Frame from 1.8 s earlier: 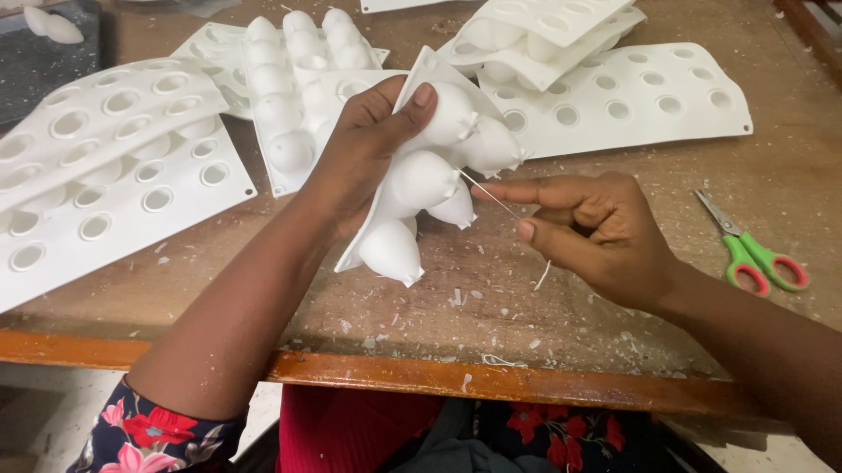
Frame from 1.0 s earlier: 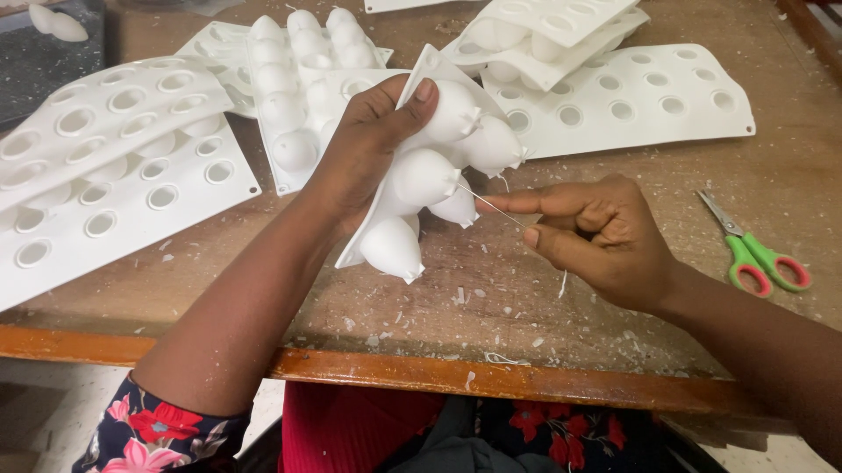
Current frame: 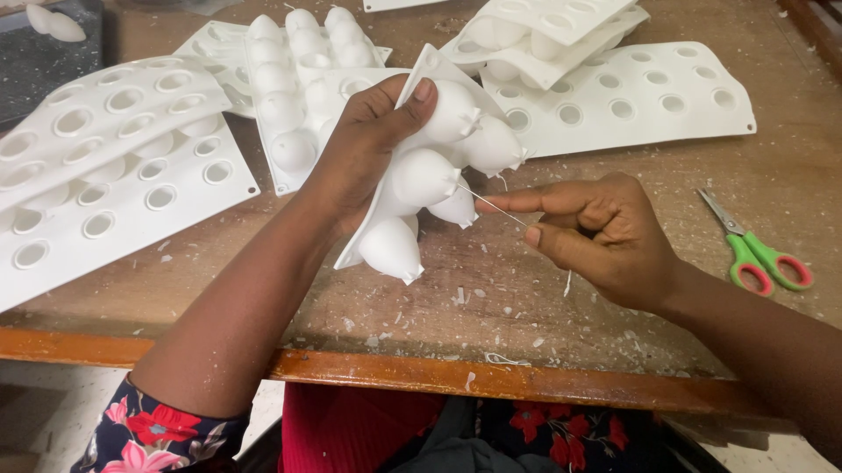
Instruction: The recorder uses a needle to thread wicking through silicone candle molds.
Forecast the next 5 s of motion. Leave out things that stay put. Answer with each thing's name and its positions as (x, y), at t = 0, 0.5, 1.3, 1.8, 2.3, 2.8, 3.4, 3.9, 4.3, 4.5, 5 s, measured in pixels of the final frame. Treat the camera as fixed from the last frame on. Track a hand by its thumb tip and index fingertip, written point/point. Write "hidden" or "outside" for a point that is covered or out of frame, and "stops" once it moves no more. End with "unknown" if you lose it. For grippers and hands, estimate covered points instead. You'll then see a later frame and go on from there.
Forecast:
white silicone candle mold: (416, 162) (424, 158) (440, 156) (442, 163) (451, 169) (454, 169) (454, 168) (442, 177) stops
long metal needle: (493, 206) (489, 208) (509, 236) (506, 244) hidden hidden hidden (459, 217) (459, 188) stops
strand of white wick: (568, 282) (574, 283) (565, 319) (552, 309) hidden hidden (526, 280) (540, 283) (528, 271) (617, 192) (619, 199)
left hand: (430, 86)/(460, 97) (459, 132)/(469, 113) (480, 216)/(474, 164) (474, 202)/(472, 181) (448, 200)/(466, 190) (451, 199)/(463, 191) (466, 216)/(472, 211) (446, 172)/(454, 175) (426, 139)/(438, 143) (433, 137)/(450, 144) (431, 145)/(450, 146)
right hand: (534, 237)/(497, 207) (528, 237)/(494, 213) (549, 269)/(505, 237) (521, 262)/(497, 247) (511, 251)/(511, 252) (516, 239)/(519, 240) (491, 245)/(503, 222) (501, 249)/(492, 242) (501, 251)/(489, 244) (498, 271)/(494, 261) (529, 274)/(512, 265)

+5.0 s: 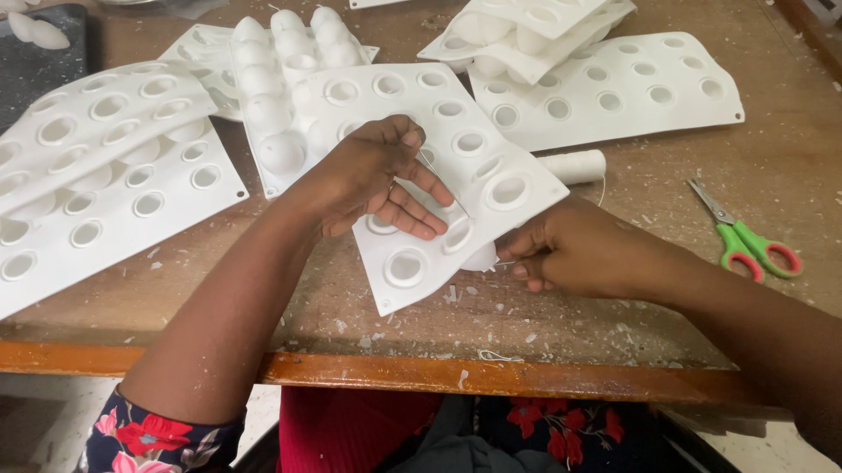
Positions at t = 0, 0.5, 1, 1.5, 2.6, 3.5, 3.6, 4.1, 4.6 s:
white silicone candle mold: (428, 177) (437, 178) (437, 178) (442, 166) (434, 164) stops
long metal needle: (447, 191) (429, 152) (469, 214) hidden hidden hidden hidden hidden hidden
green and red scissors: (741, 236) (741, 236) (741, 236) (752, 237) (736, 294) (532, 354) (532, 350) (529, 347) (518, 344)
strand of white wick: (603, 193) (523, 280) (589, 244) (583, 249) stops
left hand: (416, 145)/(436, 145) (404, 106)/(409, 107) (519, 256)/(469, 246) (476, 286)/(438, 260) (476, 253)/(460, 250) (476, 237)/(482, 238) (478, 239)/(481, 238) (478, 239)/(486, 237) (478, 240)/(489, 239)
right hand: (520, 271)/(502, 262) (556, 314)/(539, 289) (778, 223)/(800, 223) (737, 260)/(787, 259) (676, 299)/(643, 333) (550, 315)/(489, 395) (546, 315)/(490, 395) (542, 318)/(503, 394) (534, 327)/(513, 400)

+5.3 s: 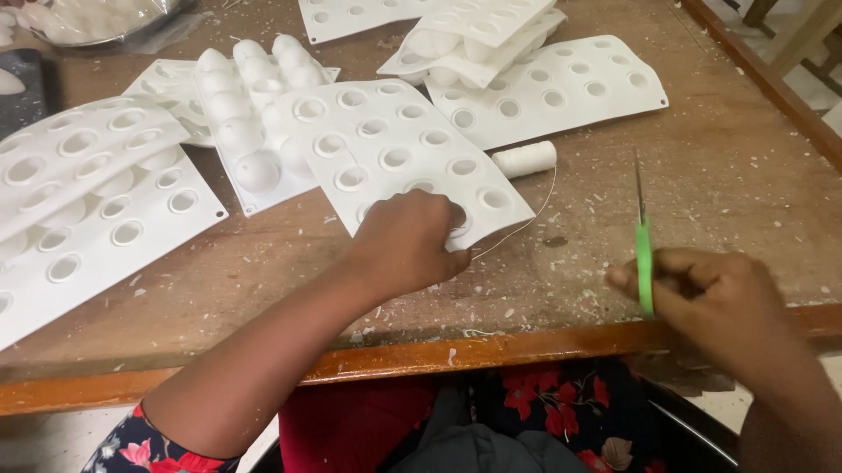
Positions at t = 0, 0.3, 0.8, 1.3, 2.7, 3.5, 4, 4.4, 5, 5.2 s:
white silicone candle mold: (397, 164) (396, 169) (378, 161) stops
long metal needle: hidden hidden (435, 188) (418, 158) (467, 258) (477, 202) (481, 198) (479, 204) stops
green and red scissors: (643, 239) (644, 212) (619, 191) stops
strand of white wick: (533, 221) (533, 221) (533, 221) (515, 197) (471, 192) (522, 169) stops
left hand: (459, 260)/(437, 249) (451, 274)/(433, 250) (449, 202)/(449, 212) (413, 192)/(452, 154) (487, 245)/(500, 234) (479, 214)/(499, 198) stops
right hand: (624, 283)/(634, 297) (667, 237)/(698, 213) (516, 246)/(512, 243) (476, 272)/(471, 265) (496, 204)/(488, 198) (502, 187)/(499, 173) (501, 189)/(500, 179) stops

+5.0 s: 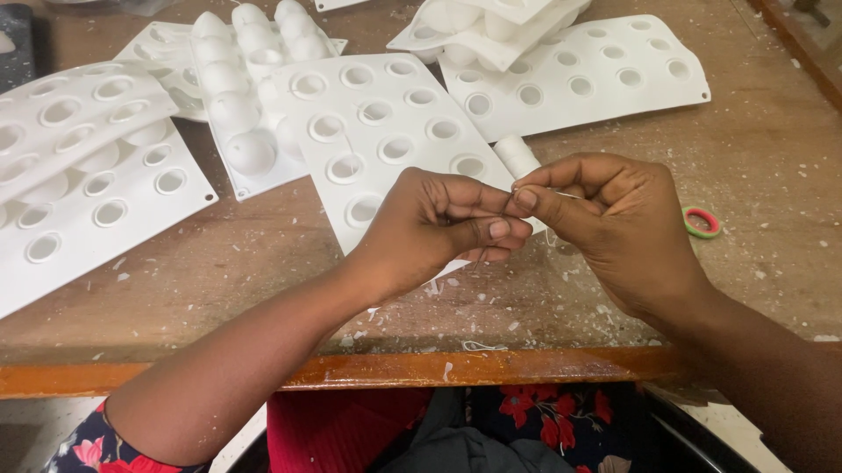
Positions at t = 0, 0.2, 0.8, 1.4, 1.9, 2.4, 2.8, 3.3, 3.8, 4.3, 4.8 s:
white silicone candle mold: (391, 158) (391, 158) (391, 158) (391, 158) (391, 158) (391, 158) (391, 158) (391, 158) (400, 185) (394, 166) (410, 160)
long metal needle: (501, 210) (501, 211) (504, 215) (498, 241) (494, 250) (505, 261) (523, 266) (600, 139) (471, 250) (449, 275) (441, 274)
strand of white wick: (568, 196) (568, 196) (564, 196) (557, 200) (556, 207) (497, 194) (486, 185) (507, 221) (519, 229) (530, 237) (535, 242)
left hand: (504, 227)/(527, 207) (504, 226)/(526, 208) (507, 230)/(528, 208) (497, 195)/(503, 187) (506, 214)/(499, 199) (487, 190)/(479, 179) (475, 183)/(477, 185) (491, 207)/(492, 202) (421, 313)/(413, 267) (389, 207)/(381, 176) (403, 211)/(395, 183)
right hand: (529, 199)/(523, 187) (527, 200)/(521, 188) (531, 201)/(521, 190) (522, 203)/(510, 204) (519, 209)/(512, 218) (512, 220)/(503, 224) (513, 234)/(506, 220) (554, 189)/(551, 191) (514, 284)/(493, 292) (476, 312)/(456, 308) (470, 315)/(443, 310)

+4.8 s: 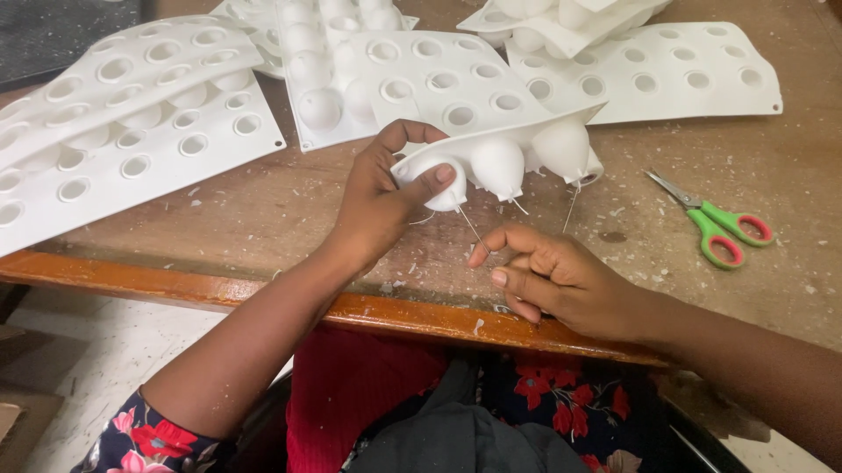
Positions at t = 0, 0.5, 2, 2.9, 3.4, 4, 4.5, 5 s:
long metal needle: (476, 234) (475, 233) (477, 233) (477, 233) (479, 235) (483, 240) (491, 239) (499, 234)
left hand: (451, 170)/(446, 146) (453, 170)/(446, 146) (456, 171)/(450, 148) (456, 172)/(449, 148) (456, 170)/(449, 149) (466, 185)/(449, 154) (477, 205)/(463, 172) (449, 190)/(459, 178)
right hand: (499, 274)/(473, 269) (496, 276)/(472, 271) (498, 275)/(482, 276) (498, 277)/(484, 281) (499, 275)/(485, 280) (497, 271)/(487, 284) (498, 256)/(484, 268) (503, 249)/(492, 259)

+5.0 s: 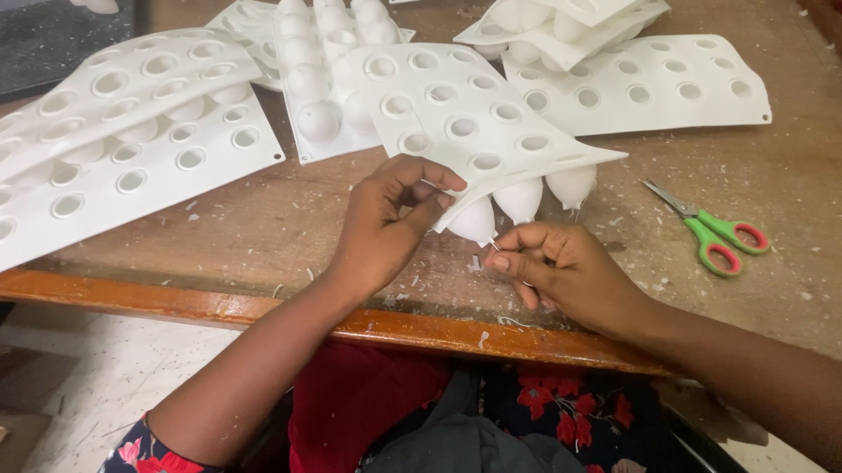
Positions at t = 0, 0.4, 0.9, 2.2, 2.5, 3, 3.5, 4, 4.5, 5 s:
white silicone candle mold: (474, 138) (473, 138) (474, 141) (477, 144) (475, 143) (476, 142) (477, 142) (478, 145) (459, 159) (456, 143)
long metal needle: (495, 244) (478, 227) (455, 205) (447, 187) (434, 175) hidden hidden hidden hidden hidden
green and red scissors: (705, 227) (705, 227) (705, 227) (705, 227) (705, 227) (705, 227) (705, 227) (705, 227) (679, 228) (698, 217)
strand of white wick: (575, 217) (576, 216) (530, 284) (403, 162) (400, 162) (363, 155) (493, 254) (514, 262) (544, 261) (544, 261)
left hand: (445, 201)/(455, 190) (454, 206)/(464, 194) (460, 215)/(461, 209) (392, 148)/(398, 160) (388, 145)/(394, 160) (349, 134)/(353, 154) (427, 175)/(392, 106) (451, 210)/(450, 196) (473, 266)/(457, 223) (467, 230)/(456, 207)
right hand: (499, 259)/(488, 269) (498, 263)/(490, 272) (501, 261)/(496, 272) (496, 261)/(486, 247) (500, 264)/(491, 257) (498, 263)/(491, 259) (498, 264)/(493, 259) (508, 280)/(504, 252) (693, 253)/(714, 236) (712, 255)/(744, 260)

